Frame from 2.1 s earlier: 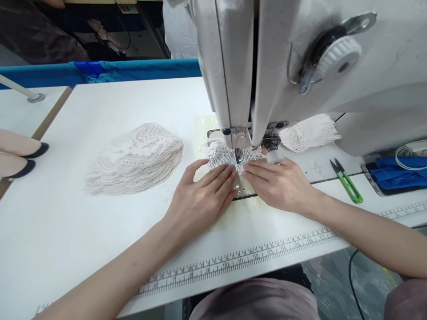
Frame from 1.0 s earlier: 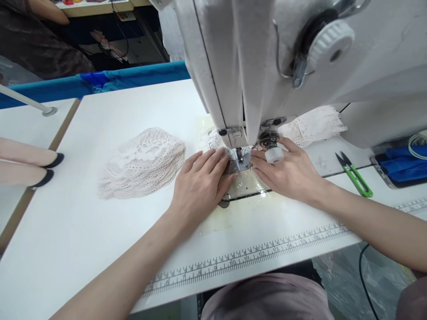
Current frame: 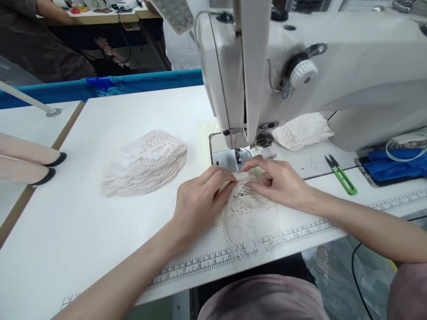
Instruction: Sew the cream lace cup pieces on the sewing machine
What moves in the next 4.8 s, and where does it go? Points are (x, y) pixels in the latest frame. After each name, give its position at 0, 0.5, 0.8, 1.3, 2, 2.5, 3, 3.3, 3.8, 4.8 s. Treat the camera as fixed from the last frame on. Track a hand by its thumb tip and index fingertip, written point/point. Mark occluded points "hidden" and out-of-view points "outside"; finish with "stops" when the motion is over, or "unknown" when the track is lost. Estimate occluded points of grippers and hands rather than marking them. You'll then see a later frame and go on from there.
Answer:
cream lace cup piece: (248, 213) (249, 213) (248, 216) (249, 217) (275, 230) (263, 207) (254, 189) (252, 185) (251, 180) (249, 161)
left hand: (233, 182)/(232, 184) (233, 185)/(235, 189) (232, 184)/(234, 190) (232, 184)/(234, 189) (255, 214)/(254, 226) (238, 192)/(249, 190) (237, 188)/(250, 179) (238, 186)/(246, 176) (240, 185)/(243, 175) (237, 179)/(243, 169)
right hand: (248, 182)/(242, 172) (251, 183)/(243, 180) (250, 185)/(242, 183) (248, 186)/(242, 185) (260, 213)/(265, 216) (245, 168)/(245, 171) (247, 175)/(249, 166) (248, 169)/(249, 161) (248, 169)/(248, 158) (250, 176)/(249, 174)

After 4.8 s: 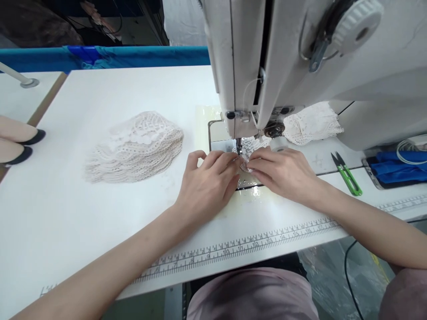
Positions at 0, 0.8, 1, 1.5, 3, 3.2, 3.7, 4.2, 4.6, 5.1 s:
cream lace cup piece: (251, 153) (248, 151) (249, 152) (247, 150) (246, 148) (247, 145) (246, 149) (251, 166) (230, 172) (227, 150)
left hand: (236, 172)/(244, 162) (238, 169)/(246, 168) (235, 179)/(248, 172) (238, 175)/(243, 168) (237, 164)/(238, 158) (237, 162)/(238, 156) (235, 161)/(237, 153) (241, 179)/(234, 181) (219, 159)/(222, 153) (234, 171)/(243, 160)
right hand: (251, 169)/(250, 167) (254, 166)/(248, 171) (258, 168)/(248, 172) (257, 165)/(248, 170) (248, 166)/(245, 159) (246, 166)/(245, 157) (247, 165)/(245, 155) (268, 150)/(261, 153) (269, 162)/(251, 166) (258, 171)/(243, 172)

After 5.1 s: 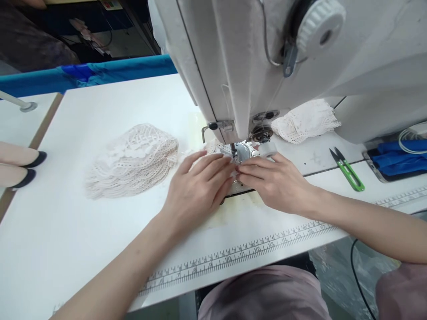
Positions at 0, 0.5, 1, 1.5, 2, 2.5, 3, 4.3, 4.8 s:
cream lace cup piece: (222, 156) (226, 165) (224, 169) (224, 169) (224, 170) (224, 169) (224, 167) (220, 161) (216, 161)
left hand: (230, 177)/(238, 165) (243, 189)/(243, 171) (240, 193)/(241, 171) (242, 195)/(242, 172) (241, 194)/(242, 172) (241, 194)/(242, 171) (239, 191)/(242, 172) (232, 189)/(245, 176) (230, 186)/(241, 173)
right hand: (254, 175)/(239, 177) (260, 167)/(245, 169) (256, 167)/(245, 173) (257, 167)/(246, 172) (256, 166)/(246, 170) (259, 165)/(247, 170) (254, 169)/(241, 168) (250, 177)/(244, 180) (248, 179)/(243, 178)

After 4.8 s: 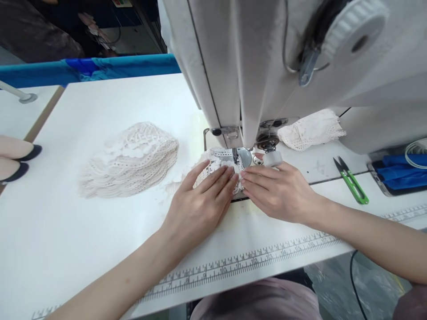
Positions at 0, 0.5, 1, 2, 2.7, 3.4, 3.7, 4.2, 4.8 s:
cream lace cup piece: (217, 165) (216, 162) (216, 160) (212, 151) (208, 144) (191, 239) (142, 249) (81, 201) (123, 157)
left hand: (230, 192)/(241, 178) (230, 183)/(241, 170) (233, 191)/(242, 179) (232, 182)/(237, 168) (232, 178)/(234, 159) (198, 197)/(187, 212) (147, 206)/(155, 206) (60, 156)/(86, 147) (111, 130)/(122, 127)
right hand: (249, 186)/(243, 184) (246, 180)/(241, 176) (246, 180)/(241, 177) (245, 173)/(241, 166) (249, 170)/(250, 167) (219, 220)/(217, 222) (170, 227)/(180, 239) (115, 184)/(130, 198) (153, 136)/(171, 153)

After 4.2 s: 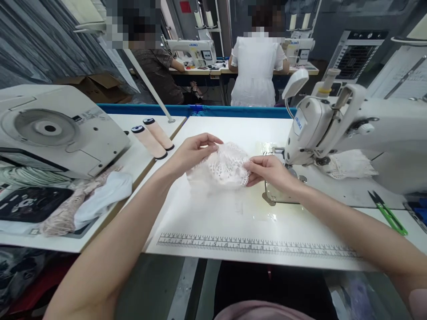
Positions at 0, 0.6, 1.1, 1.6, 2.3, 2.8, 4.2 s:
cream lace cup piece: (222, 169) (221, 157) (225, 155) stops
cream lace cup piece: hidden hidden hidden (351, 159) (343, 160) (342, 159) (305, 205)
left hand: (220, 148)/(222, 146) (220, 142)/(222, 141) (212, 141)/(216, 140) (260, 187)/(263, 186) (301, 202)/(301, 200) (297, 200)/(302, 197) (304, 193)/(290, 204)
right hand: (241, 164)/(243, 172) (241, 148)/(247, 159) (253, 172)/(258, 177) unknown

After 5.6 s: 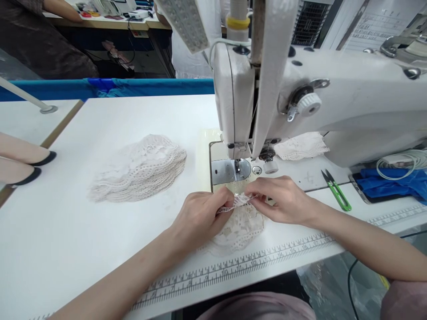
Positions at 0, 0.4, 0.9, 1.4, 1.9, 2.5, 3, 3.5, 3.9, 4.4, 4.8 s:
cream lace cup piece: (237, 222) (237, 227) (241, 233) (245, 227) (249, 223) (247, 224) (247, 216) (246, 208) (245, 206) (247, 208) (245, 202)
left hand: (225, 200)/(226, 212) (237, 202)/(239, 201) (234, 206)/(243, 203) (235, 202)/(233, 195) (240, 211)/(247, 204) (241, 211)/(247, 206) (242, 205)/(249, 197) (240, 200)/(244, 187) (239, 201)/(246, 190) (241, 202)/(246, 190) (237, 197)/(245, 187)
right hand: (253, 196)/(245, 195) (253, 202)/(252, 206) (255, 221)/(255, 221) (244, 191)/(244, 195) (245, 183)/(243, 183) (237, 191)/(229, 174) (249, 187)/(244, 180) (249, 185)/(248, 181) (251, 181)/(249, 176) (252, 179)/(247, 182) (248, 182)/(247, 177)

